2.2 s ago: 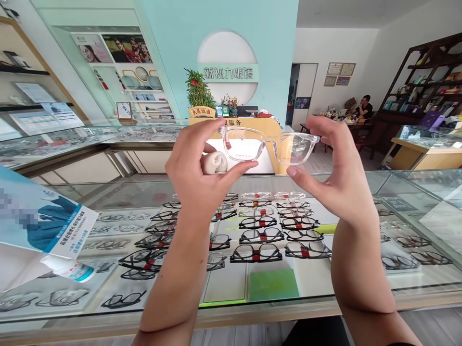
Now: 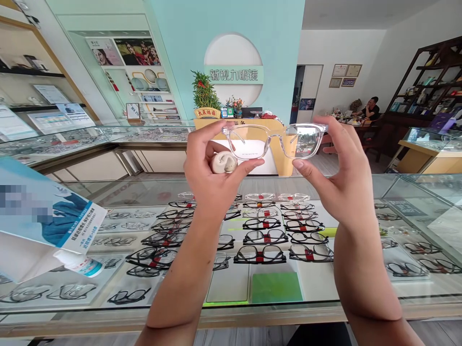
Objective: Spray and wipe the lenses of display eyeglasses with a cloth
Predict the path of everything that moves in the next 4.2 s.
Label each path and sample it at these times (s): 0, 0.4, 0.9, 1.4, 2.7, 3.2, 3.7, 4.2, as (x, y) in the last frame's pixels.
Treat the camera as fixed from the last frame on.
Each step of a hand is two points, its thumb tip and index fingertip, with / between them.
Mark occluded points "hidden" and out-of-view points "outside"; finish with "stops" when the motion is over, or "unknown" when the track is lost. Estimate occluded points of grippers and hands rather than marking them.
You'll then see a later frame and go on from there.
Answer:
beige cleaning cloth: (224, 163) (229, 166) (230, 166) (229, 165) (225, 161) (237, 172) (230, 165) (225, 159)
left hand: (265, 162)/(225, 123) (266, 162)/(227, 123) (267, 159)/(229, 123) (266, 160)/(229, 120) (261, 154)/(230, 119) (274, 162)/(234, 125) (266, 159)/(230, 120) (260, 157)/(226, 118)

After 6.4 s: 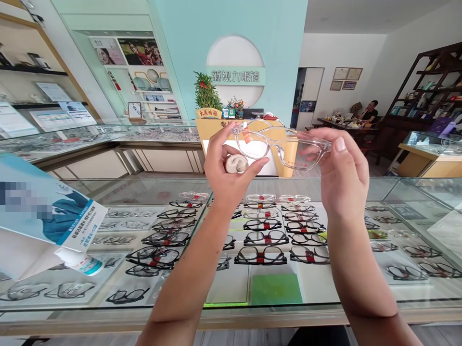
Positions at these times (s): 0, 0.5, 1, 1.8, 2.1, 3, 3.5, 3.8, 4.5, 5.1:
clear-framed eyeglasses: (278, 146) (277, 146) (273, 147) (284, 146) (278, 146) (268, 152) (270, 160) (255, 192) (217, 240) (226, 228)
beige cleaning cloth: (236, 164) (239, 163) (235, 164) (245, 166) (255, 168) (239, 160) (241, 161) (228, 174) (218, 220) (224, 209)
left hand: (270, 163)/(233, 121) (270, 162)/(237, 120) (271, 164)/(237, 122) (272, 156)/(266, 160) (286, 160)/(280, 161) (270, 163)/(259, 166) (270, 166)/(259, 167) (249, 186)/(243, 182) (226, 233)/(221, 229) (223, 219)/(224, 214)
right hand: (334, 139)/(308, 136) (331, 137)/(307, 137) (315, 141)/(302, 143) (290, 153)/(288, 158) (279, 158)/(273, 156) (261, 171)/(269, 175) (264, 172)/(265, 179) (271, 175)/(294, 191) (282, 173)/(326, 199) (274, 176)/(318, 199)

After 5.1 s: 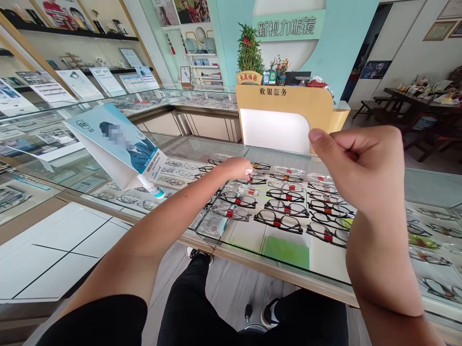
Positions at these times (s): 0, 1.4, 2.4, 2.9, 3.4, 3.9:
beige cleaning cloth: (249, 173) (267, 110) (273, 120) (280, 124) (281, 124) (270, 114)
black-framed eyeglasses: (251, 180) (302, 107) (305, 115) (312, 122) (313, 121) (297, 101)
left hand: (247, 181)/(248, 177) (300, 116)/(286, 123) (301, 122)/(291, 128) (309, 129)/(301, 133) (309, 126)/(304, 129) (295, 106)/(294, 107)
right hand: (307, 132)/(358, 169) (297, 129)/(306, 135) (380, 89)/(373, 98) (310, 119)/(325, 99) (320, 121)/(330, 93) (330, 113)/(330, 121)

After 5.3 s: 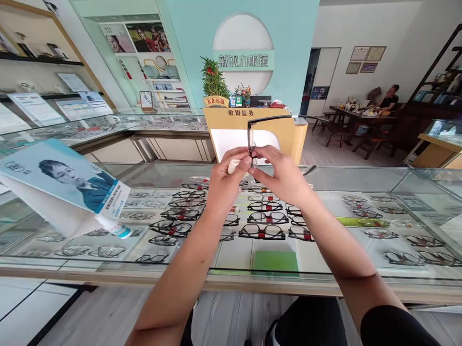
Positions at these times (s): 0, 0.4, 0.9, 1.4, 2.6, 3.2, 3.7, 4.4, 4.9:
beige cleaning cloth: (235, 166) (246, 219) (271, 262) (267, 265) stops
black-framed eyeglasses: (253, 146) (272, 161) (291, 167) (288, 168) (281, 169) (270, 178) (264, 181) (281, 172) (282, 173)
small white spray bottle: (115, 227) (115, 227) (115, 227) (115, 227) (226, 169) (240, 180) (249, 182) (256, 185) (229, 173)
left hand: (252, 157)/(254, 156) (249, 222)/(253, 205) (270, 252)/(272, 236) (232, 251)/(234, 243) (224, 149)/(232, 170) (239, 163)/(246, 178) (252, 172)/(256, 185) (261, 180)/(259, 191) (235, 178)/(236, 175)
right hand: (251, 169)/(245, 158) (263, 179)/(258, 169) (279, 179)/(277, 170) (280, 180)/(277, 175) (275, 178)/(269, 177) (266, 185)/(260, 190) (262, 189)/(255, 196) (278, 176)/(268, 180) (279, 176)/(270, 180)

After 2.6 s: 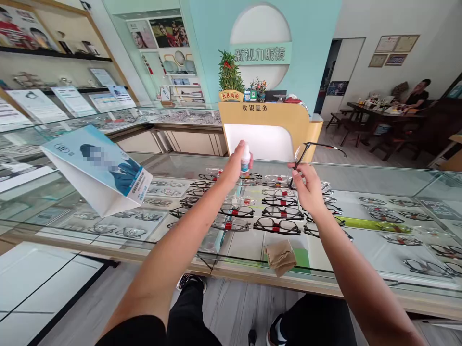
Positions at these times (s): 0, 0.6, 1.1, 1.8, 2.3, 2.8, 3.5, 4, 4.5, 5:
beige cleaning cloth: (280, 258) (280, 258) (280, 258) (280, 258) (280, 258) (280, 258) (280, 258) (281, 260) (283, 261) (279, 209)
black-framed eyeglasses: (300, 162) (288, 171) (282, 173) (300, 165) (300, 166) (300, 165) (304, 163) stops
small white spray bottle: (245, 159) (259, 170) (267, 172) (275, 175) (247, 164) (247, 180) stops
left hand: (243, 138)/(249, 161) (257, 154)/(262, 170) (269, 164)/(271, 178) (278, 172)/(275, 184) (250, 170)/(251, 167) (250, 187)/(251, 180) (251, 166)/(248, 160) (286, 258)/(278, 248) (280, 248)/(278, 249) (281, 190)/(279, 192)
right hand: (293, 171)/(286, 170) (284, 177)/(277, 182) (280, 181)/(271, 188) (297, 168)/(285, 173) (298, 169)/(287, 173) (297, 168)/(288, 173) (301, 165)/(292, 170) (300, 164)/(290, 172) (300, 165)/(290, 172) (302, 164)/(294, 170)

